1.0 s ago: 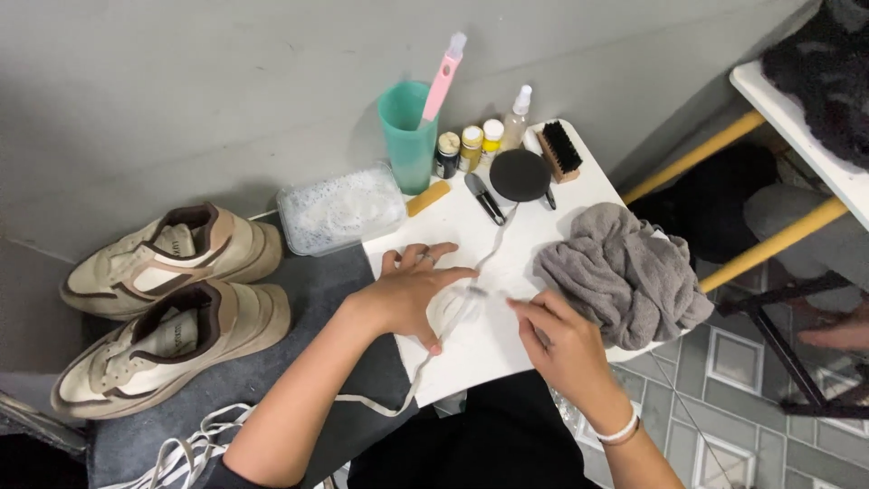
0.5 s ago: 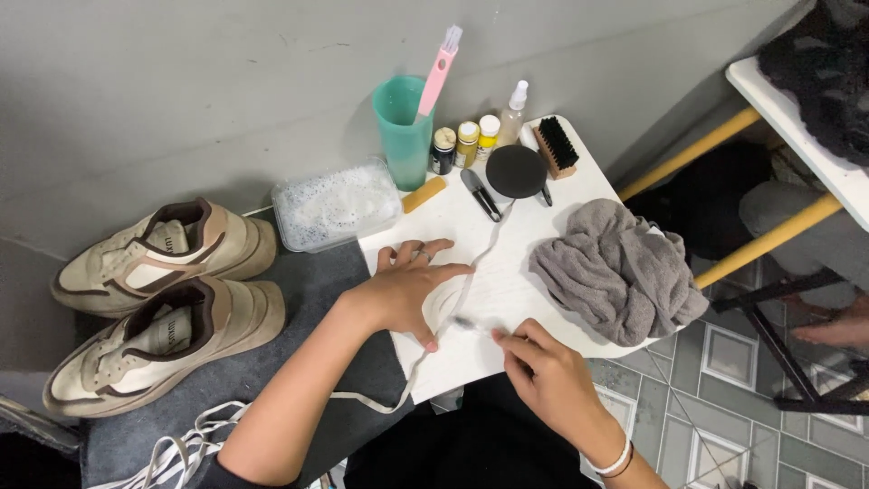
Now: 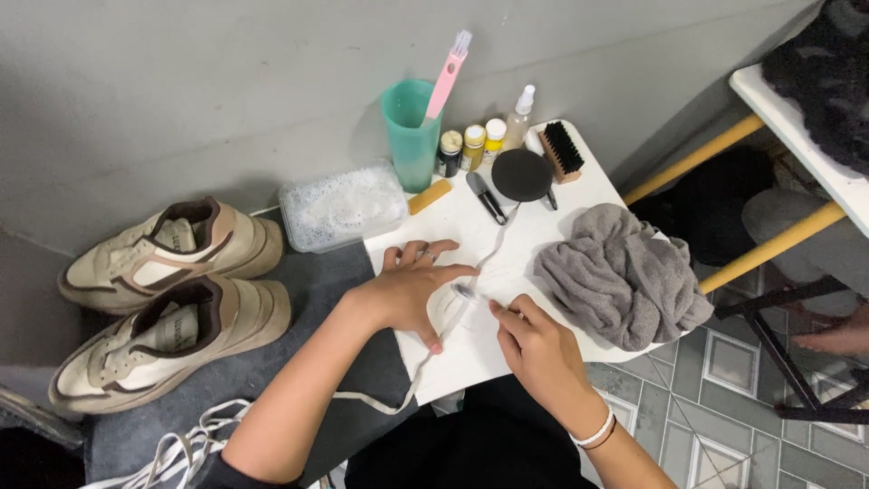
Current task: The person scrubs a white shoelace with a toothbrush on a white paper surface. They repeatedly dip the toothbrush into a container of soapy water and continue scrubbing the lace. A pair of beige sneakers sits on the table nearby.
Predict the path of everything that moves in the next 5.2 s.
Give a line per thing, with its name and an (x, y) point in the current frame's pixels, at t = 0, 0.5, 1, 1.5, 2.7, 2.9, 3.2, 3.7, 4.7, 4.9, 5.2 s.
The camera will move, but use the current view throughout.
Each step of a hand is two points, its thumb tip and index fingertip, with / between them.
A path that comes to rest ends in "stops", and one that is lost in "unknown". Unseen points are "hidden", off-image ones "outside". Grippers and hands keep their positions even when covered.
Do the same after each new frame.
white toothbrush: (485, 300) (481, 317) (475, 325) (500, 308) (478, 330) (492, 299) (469, 318) (494, 254) (421, 188) (431, 184) (438, 186)
right hand: (506, 323)/(493, 304) (501, 333)/(482, 318) (500, 344)/(482, 334) (518, 331)/(507, 317) (497, 345)/(479, 331) (515, 317)/(497, 305) (489, 336)/(473, 332) (513, 272)/(500, 257) (451, 196)/(432, 195) (462, 196)/(440, 193) (470, 192)/(450, 191)

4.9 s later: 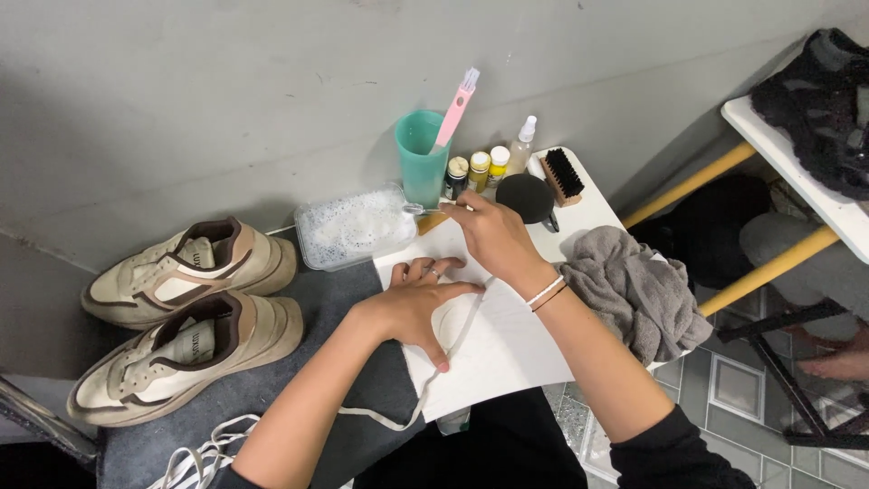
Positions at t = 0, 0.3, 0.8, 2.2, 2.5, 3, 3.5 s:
white toothbrush: (437, 206) (443, 208) (444, 225) (514, 286) (505, 316) (494, 342) (496, 361)
right hand: (467, 218)/(446, 215) (474, 215)/(455, 213) (469, 229)/(448, 223) (533, 308)/(517, 291) (522, 340)/(511, 335) (513, 366)/(496, 346) (514, 381)/(496, 365)

